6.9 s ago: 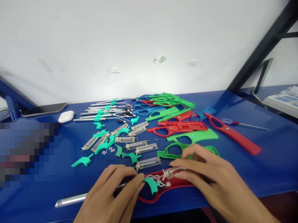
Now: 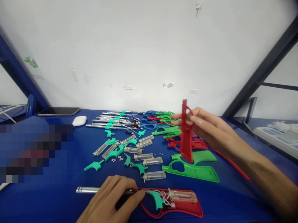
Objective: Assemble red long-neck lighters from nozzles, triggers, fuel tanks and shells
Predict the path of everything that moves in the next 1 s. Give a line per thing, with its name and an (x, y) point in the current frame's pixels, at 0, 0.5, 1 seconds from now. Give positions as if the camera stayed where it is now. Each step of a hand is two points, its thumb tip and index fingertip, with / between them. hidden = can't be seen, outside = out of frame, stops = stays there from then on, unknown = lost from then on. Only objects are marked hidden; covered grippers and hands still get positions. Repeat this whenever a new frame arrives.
red lighter cover shell: (187, 132) (181, 188) (165, 200)
right hand: (190, 117)/(188, 125) (177, 200)/(163, 167) outside/(146, 195)

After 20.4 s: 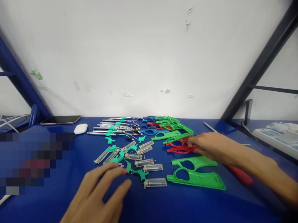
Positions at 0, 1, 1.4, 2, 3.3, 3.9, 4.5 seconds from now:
red lighter body shell: (190, 149) hidden hidden (172, 210) (171, 207) stops
metal nozzle with green collar: (107, 134) (108, 131) (106, 127) (116, 208) (114, 201) stops

